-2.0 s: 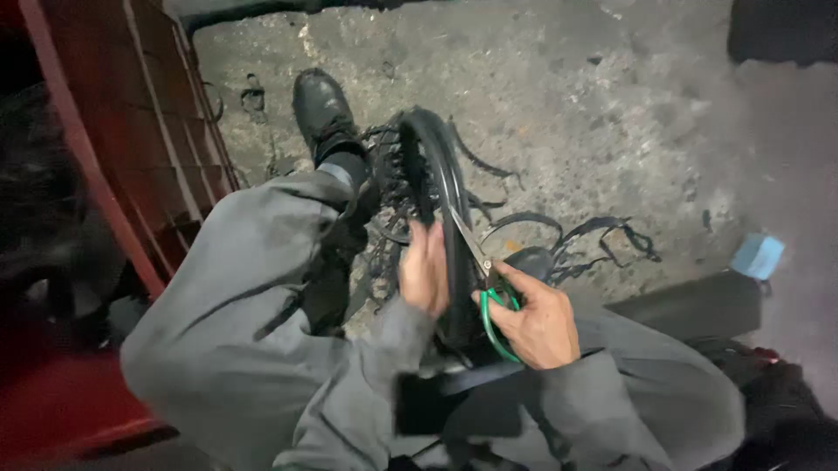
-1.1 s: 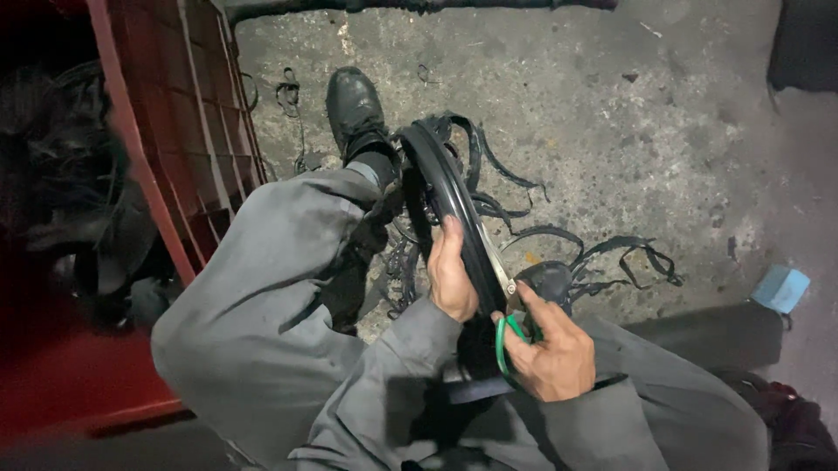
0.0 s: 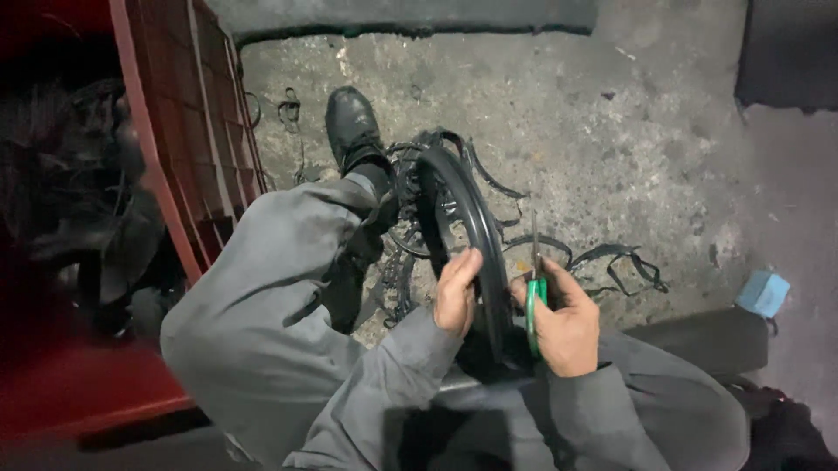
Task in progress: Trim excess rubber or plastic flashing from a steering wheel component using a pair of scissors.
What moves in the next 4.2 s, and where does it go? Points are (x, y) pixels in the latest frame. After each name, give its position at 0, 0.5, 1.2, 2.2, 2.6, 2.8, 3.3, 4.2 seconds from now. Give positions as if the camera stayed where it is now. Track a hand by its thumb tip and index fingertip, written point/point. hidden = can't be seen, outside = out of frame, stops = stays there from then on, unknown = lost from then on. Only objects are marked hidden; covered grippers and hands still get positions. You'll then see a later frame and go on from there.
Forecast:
green-handled scissors: (537, 277) (525, 294) (500, 308) (549, 284) (543, 288) (534, 296) (510, 289) (505, 301)
black rubber ring: (471, 249) (483, 270) (427, 226) (471, 252) (485, 276) (488, 286) (461, 279) (439, 231)
left hand: (469, 253)/(486, 246) (433, 219)/(484, 232) (411, 219)/(439, 209) (490, 278)/(508, 274) (516, 329)/(528, 322) (488, 284)/(501, 275) (466, 245)/(478, 253) (430, 217)/(457, 205)
right hand: (518, 288)/(534, 262) (508, 311)/(517, 269) (495, 340)/(511, 294) (530, 308)/(551, 278) (527, 299)/(546, 266) (515, 306)/(533, 271) (497, 306)/(500, 276) (502, 337)/(510, 302)

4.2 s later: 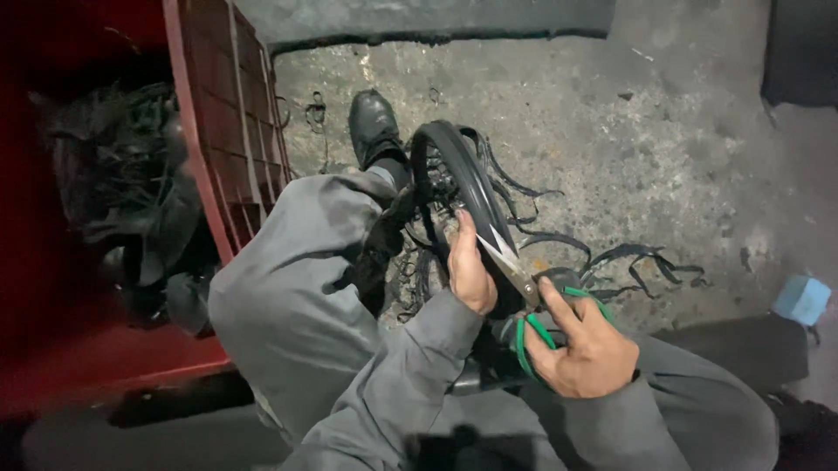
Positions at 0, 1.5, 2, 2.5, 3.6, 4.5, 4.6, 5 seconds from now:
green-handled scissors: (530, 293) hidden hidden hidden (647, 296) (675, 270) (622, 278) (549, 344)
black rubber ring: (465, 229) (490, 304) outside (246, 270) (383, 397) (506, 281) (472, 269) (403, 280)
left hand: (457, 215)/(483, 204) (458, 372)/(479, 325) outside (146, 389)/(140, 355) outside/(39, 350) (271, 307)/(333, 298) (303, 298)/(354, 293) (217, 294)/(285, 284)

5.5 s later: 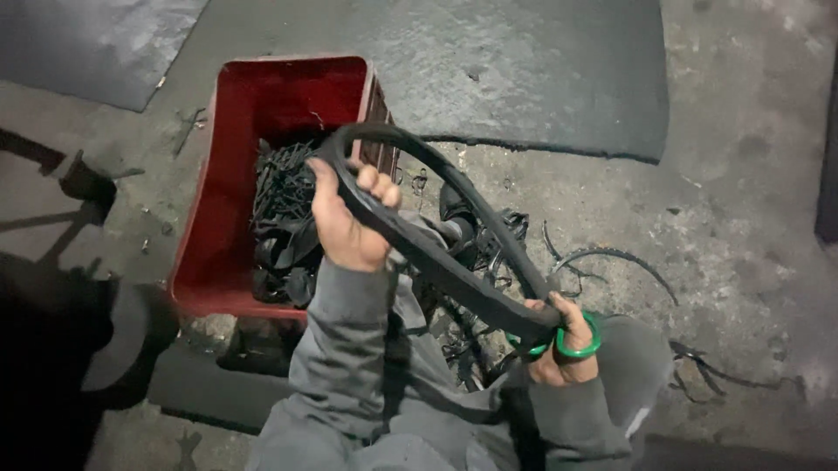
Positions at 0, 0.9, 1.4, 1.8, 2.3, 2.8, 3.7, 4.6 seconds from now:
green-handled scissors: (566, 335) (611, 299) (545, 269) (548, 271) (550, 277) (552, 279) (550, 283) (559, 269)
black rubber ring: (439, 233) (527, 256) (517, 235) (525, 229) (529, 231) (529, 231) (532, 234) (529, 241)
left hand: (311, 161)/(352, 168) (495, 198)/(531, 216) (471, 206)/(510, 213) (476, 206)/(507, 212) (481, 208)/(511, 214) (484, 211)/(515, 217) (494, 217)/(523, 224) (497, 227)/(522, 232)
right hand: (561, 295)/(542, 301) (594, 312)/(616, 287) (549, 294)/(553, 259) (551, 298)/(560, 265) (553, 304)/(551, 299) (556, 302)/(553, 299) (554, 303)/(559, 280) (555, 288)/(566, 262)

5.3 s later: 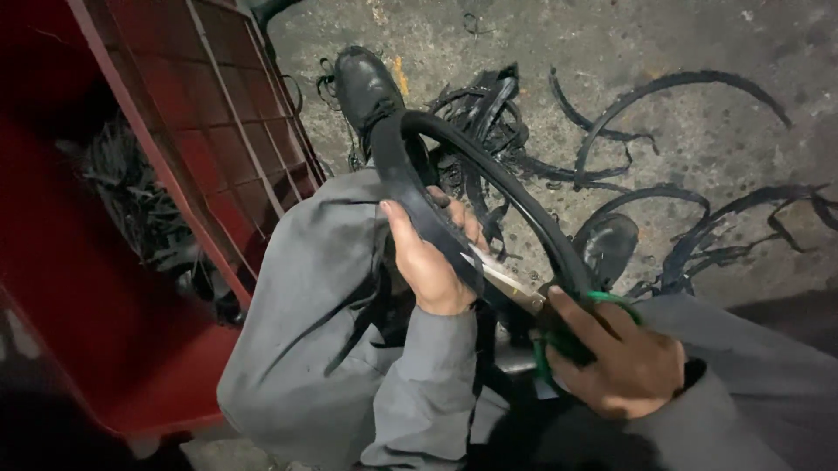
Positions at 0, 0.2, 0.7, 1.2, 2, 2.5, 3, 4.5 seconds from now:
green-handled scissors: (538, 304) (539, 302) (539, 290) (538, 283) (526, 285) (531, 285) (527, 276) (528, 296)
black rubber ring: (474, 222) (474, 216) (484, 212) (489, 208) (487, 218) (490, 216) (493, 211) (480, 210)
left hand: (381, 205)/(440, 196) (385, 200)/(440, 194) (407, 199)/(460, 195) (418, 199)/(470, 194) (386, 185)/(447, 180) (404, 188)/(456, 187) (414, 192)/(466, 191) (380, 192)/(434, 181)
right hand: (555, 348)/(545, 336) (552, 345)/(552, 300) (545, 332)/(549, 329) (552, 327)/(547, 322) (536, 324)/(535, 291) (541, 327)/(536, 303) (535, 313)/(538, 273) (538, 330)/(540, 289)

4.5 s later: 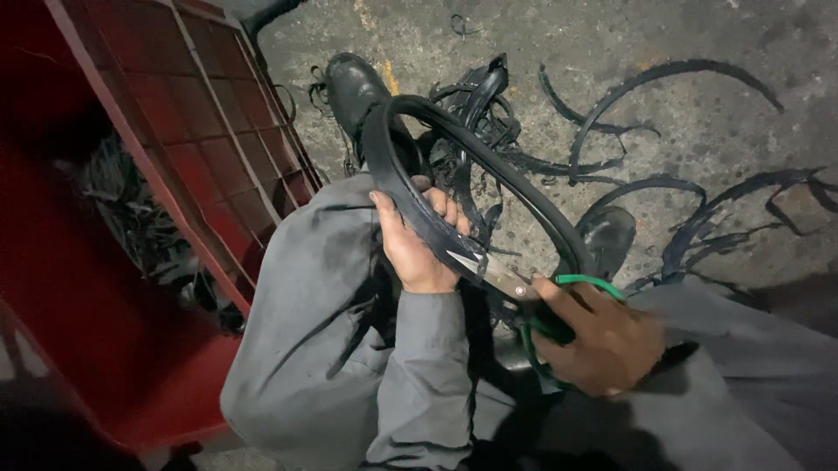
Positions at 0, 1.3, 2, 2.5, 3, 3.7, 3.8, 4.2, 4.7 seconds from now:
green-handled scissors: (524, 293) (519, 278) (516, 281) (519, 277) (521, 276) (517, 295) (514, 290) stops
black rubber ring: (471, 209) (472, 203) (474, 208) (479, 207) (484, 207) (453, 205) (457, 206) stops
left hand: (370, 197)/(424, 183) (392, 194)/(447, 182) (369, 187)/(436, 187) (394, 192)/(441, 184) (407, 198)/(452, 191) (353, 201)/(409, 196) (357, 201)/(410, 195) (357, 201)/(408, 192) (371, 196)/(422, 192)
right hand: (535, 327)/(535, 286) (521, 315)/(530, 263) (529, 313)/(524, 304) (528, 316)/(530, 267) (528, 314)/(536, 266) (533, 338)/(525, 296) (529, 337)/(522, 285) (528, 330)/(527, 299) (516, 328)/(519, 291)

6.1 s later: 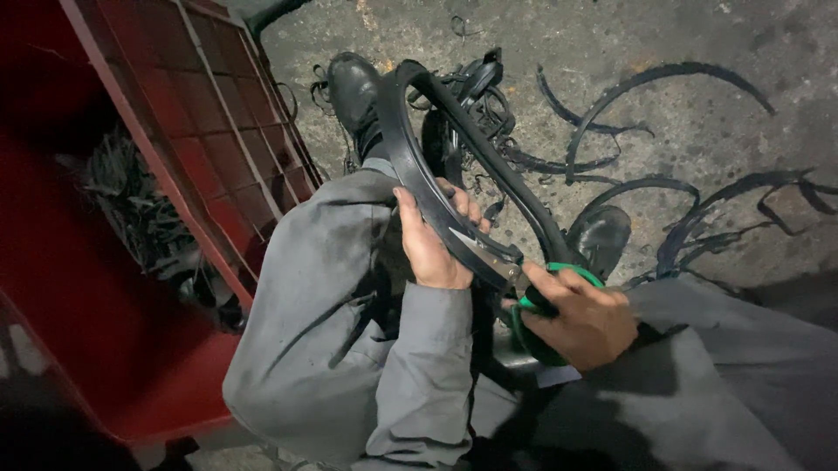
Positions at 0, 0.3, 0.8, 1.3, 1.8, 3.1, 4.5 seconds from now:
green-handled scissors: (515, 276) (516, 272) (523, 269) (512, 286) (521, 297) (516, 269) (520, 276)
black rubber ring: (465, 186) (471, 185) (479, 191) (462, 208) (455, 210) (474, 196) (478, 208)
left hand: (392, 191)/(445, 190) (402, 195)/(454, 192) (426, 205)/(476, 198) (355, 189)/(422, 190) (360, 197)/(413, 191) (409, 199)/(457, 191) (391, 188)/(441, 183)
right hand: (521, 315)/(527, 263) (522, 312)/(517, 302) (517, 298)/(531, 267) (530, 331)/(525, 320) (535, 335)/(530, 295) (511, 305)/(518, 285) (526, 313)/(533, 263)

